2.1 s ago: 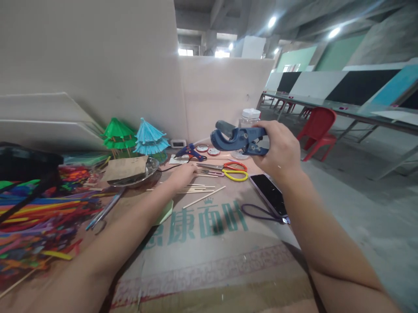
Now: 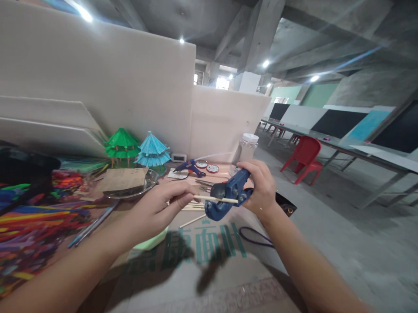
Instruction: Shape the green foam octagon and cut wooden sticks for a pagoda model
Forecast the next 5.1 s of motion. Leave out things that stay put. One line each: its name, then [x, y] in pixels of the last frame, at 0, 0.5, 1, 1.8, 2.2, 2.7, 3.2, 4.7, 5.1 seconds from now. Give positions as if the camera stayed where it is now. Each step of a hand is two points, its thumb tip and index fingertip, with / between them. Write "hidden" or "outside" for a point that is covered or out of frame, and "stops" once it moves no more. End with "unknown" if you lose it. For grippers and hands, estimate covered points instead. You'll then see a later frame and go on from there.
blue pipe cutter: [230, 193] [235, 199] [252, 194] [243, 185] [240, 182] [216, 226] [207, 221] [191, 216] [201, 224]
thin wooden stick: [212, 199] [215, 203] [184, 179] [178, 201] stops
left hand: [193, 195]/[194, 205] [199, 202]/[207, 207] [184, 183]/[186, 187] [175, 229]/[183, 225] unknown
right hand: [236, 182]/[237, 168] [238, 184]/[239, 182] [247, 178]/[247, 171] unknown

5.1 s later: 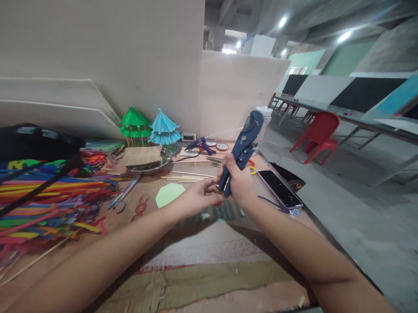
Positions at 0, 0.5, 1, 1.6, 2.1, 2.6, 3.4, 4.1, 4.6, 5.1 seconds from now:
blue pipe cutter: [242, 150] [242, 153] [241, 154] [236, 160] [241, 161] stops
green foam octagon: [170, 195] [170, 195] [170, 195] [170, 195] [170, 195] [170, 195] [152, 167] [143, 153] stops
tan sandpaper sheet: [142, 156] [142, 156] [142, 156] [146, 157] [146, 154] [204, 198] [203, 201] [203, 201] [212, 209] [204, 211]
thin wooden stick: [216, 187] [216, 187] [216, 187] [216, 187] [216, 187] [219, 180] [222, 170] [222, 171] [221, 180] [237, 172]
left hand: [227, 200]/[227, 188] [226, 190]/[226, 182] [226, 197]/[221, 196] [141, 165]/[147, 162] [142, 159]/[143, 161] [213, 224]/[212, 223] unknown
right hand: [224, 153]/[222, 170] [225, 154]/[221, 171] [222, 155]/[218, 169] [241, 167]/[244, 159] [231, 168]/[231, 162] [220, 189]/[216, 190] [225, 176]/[224, 177] [225, 173]/[223, 174] [221, 174]/[222, 180] [236, 165]/[238, 171]

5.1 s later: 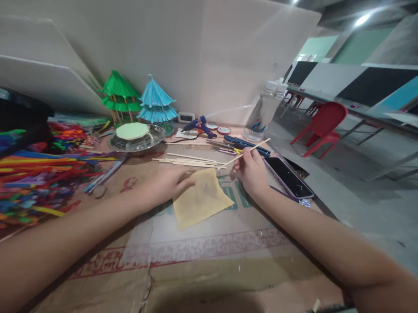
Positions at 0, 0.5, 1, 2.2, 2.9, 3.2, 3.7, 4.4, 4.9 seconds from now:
thin wooden stick: [243, 154] [235, 157] [218, 166] [218, 169] [216, 169] [216, 169] [219, 168] [228, 160] [226, 160]
left hand: [195, 179]/[196, 172] [194, 202]/[196, 192] [195, 207]/[195, 194] [197, 195]/[197, 194] [196, 188]/[194, 191] [196, 188]/[194, 193] [195, 189]/[193, 196] [195, 188]/[194, 188] [196, 190]/[195, 190]
right hand: [243, 145]/[243, 154] [221, 162]/[223, 166] [201, 177]/[207, 184] [203, 167]/[208, 176] [200, 168]/[205, 175] [200, 168]/[205, 175] [202, 169]/[205, 176] [209, 163]/[211, 171] [201, 169]/[205, 174]

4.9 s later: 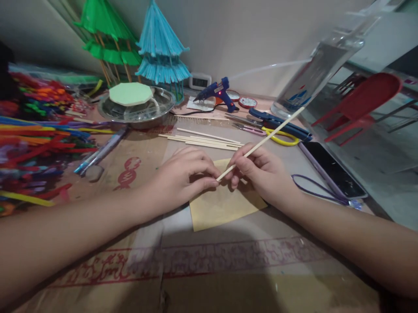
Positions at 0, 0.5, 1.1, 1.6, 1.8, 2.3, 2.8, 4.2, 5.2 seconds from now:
tan sandpaper sheet: [223, 198] [222, 200] [219, 202] [222, 200] [219, 202] [220, 203] [216, 207] [224, 200] [225, 200]
thin wooden stick: [260, 143] [266, 143] [238, 151] [261, 138] [262, 157] [240, 156] [236, 172] [258, 131] [248, 130]
left hand: [219, 182]/[217, 181] [217, 177]/[217, 182] [219, 170]/[218, 178] [217, 180]/[220, 178] [212, 194]/[219, 177] stops
right hand: [233, 157]/[235, 162] [241, 160]/[236, 165] [233, 149]/[236, 159] [246, 146]/[247, 154] [234, 178]/[232, 186] [226, 184]/[223, 194] [223, 184]/[221, 195] [253, 130]/[249, 152] [248, 151]/[247, 153]

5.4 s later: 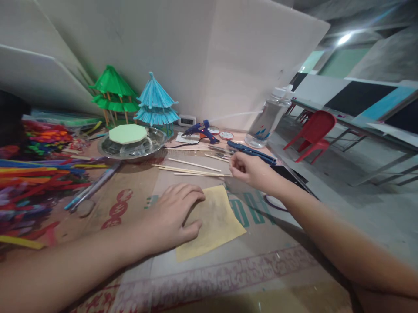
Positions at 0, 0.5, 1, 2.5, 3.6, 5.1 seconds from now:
tan sandpaper sheet: [210, 222] [210, 222] [209, 225] [209, 226] [209, 233] [208, 231]
thin wooden stick: [229, 162] [228, 170] [229, 171] [219, 176] [213, 184] [220, 170]
left hand: [197, 221]/[204, 202] [199, 221]/[204, 202] [203, 217]/[204, 204] [203, 222]/[198, 204] [203, 228]/[200, 208] [202, 203]/[202, 201]
right hand: [230, 172]/[231, 172] [218, 181]/[216, 192] [215, 185]/[214, 191] [202, 204]/[202, 211] [199, 212]/[200, 221] [211, 182]/[212, 184]

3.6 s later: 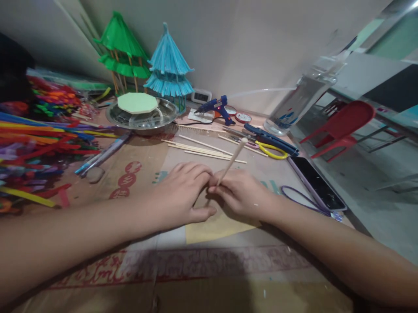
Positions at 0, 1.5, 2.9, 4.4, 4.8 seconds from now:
thin wooden stick: [228, 168] [241, 152] [245, 150] [243, 149] [257, 151]
left hand: [212, 210]/[211, 191] [215, 186]/[215, 184] [218, 186]/[214, 187] stops
right hand: [211, 195]/[211, 204] [230, 164]/[228, 167] [226, 170]/[222, 175] [220, 172]/[221, 178] [228, 167]/[225, 174]

